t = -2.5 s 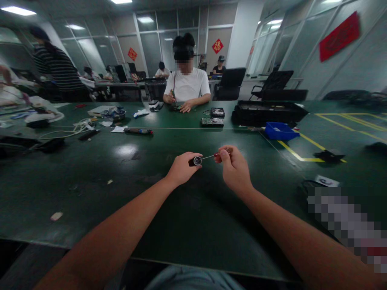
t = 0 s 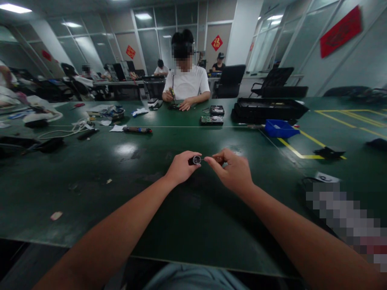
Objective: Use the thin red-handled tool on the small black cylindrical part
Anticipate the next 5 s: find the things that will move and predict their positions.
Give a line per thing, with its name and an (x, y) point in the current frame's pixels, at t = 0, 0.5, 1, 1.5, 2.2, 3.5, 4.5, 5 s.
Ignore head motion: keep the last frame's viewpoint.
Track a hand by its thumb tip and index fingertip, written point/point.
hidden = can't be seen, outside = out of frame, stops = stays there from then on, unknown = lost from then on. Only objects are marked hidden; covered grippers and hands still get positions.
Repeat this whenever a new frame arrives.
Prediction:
small black cylindrical part: (195, 160) (194, 159) (194, 159) (196, 161) (196, 163) (195, 160) (200, 166) (200, 167)
thin red-handled screwdriver: (215, 159) (214, 154) (217, 154) (214, 156) (214, 157) (206, 175) (213, 162) (213, 162)
left hand: (200, 165)/(203, 155) (199, 164)/(202, 153) (199, 163)/(202, 153) (199, 164)/(205, 155) (199, 165)/(204, 157) (197, 164)/(202, 156) (204, 169)/(210, 162) (204, 171)/(211, 164)
right hand: (208, 158)/(214, 161) (216, 151)/(215, 152) (224, 145)/(221, 149) (216, 152)/(214, 153) (215, 153)/(213, 154) (201, 180)/(201, 179) (204, 164)/(206, 160) (205, 165)/(206, 159)

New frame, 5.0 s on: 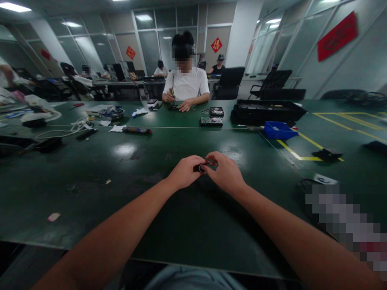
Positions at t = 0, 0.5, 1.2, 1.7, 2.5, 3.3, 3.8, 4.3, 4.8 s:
small black cylindrical part: (200, 168) (194, 160) stops
thin red-handled screwdriver: (212, 164) (217, 155) (212, 155) (213, 154) (213, 159) (217, 153) (213, 159) (214, 159) (215, 154)
left hand: (204, 172)/(210, 166) (199, 165)/(200, 155) (198, 165)/(200, 154) (199, 165)/(200, 154) (198, 165)/(200, 155) (199, 166)/(202, 156) stops
right hand: (205, 166)/(206, 160) (212, 154)/(210, 153) (215, 154)/(214, 149) (217, 151)/(217, 147) (211, 158)/(213, 162) (227, 145)/(222, 148) (209, 157)/(213, 159) (212, 157)/(210, 155) (224, 146)/(220, 149)

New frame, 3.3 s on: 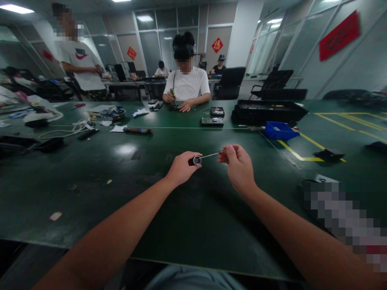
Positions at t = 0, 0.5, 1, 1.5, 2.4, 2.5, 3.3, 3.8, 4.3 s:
thin red-handled screwdriver: (218, 153) (214, 159) (215, 159) (216, 154) (212, 159) (211, 160) (216, 155) (213, 158) (214, 162)
right hand: (228, 145)/(223, 149) (210, 157)/(214, 159) (213, 157)/(211, 155) (225, 146)/(221, 149) (212, 159)/(208, 159) (213, 157)/(209, 158) (225, 147)/(219, 151) (210, 156)/(211, 158) (205, 161)/(214, 167)

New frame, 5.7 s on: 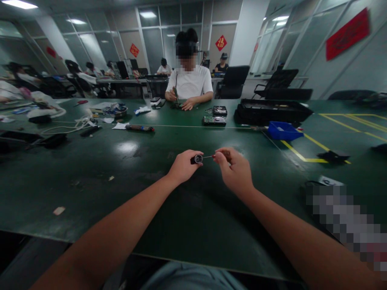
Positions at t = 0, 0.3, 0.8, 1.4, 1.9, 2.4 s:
right hand: (217, 153)/(216, 153) (208, 160)/(218, 166) (213, 160)/(210, 159) (228, 145)/(224, 149) (220, 150)/(217, 151) (209, 161)/(216, 164)

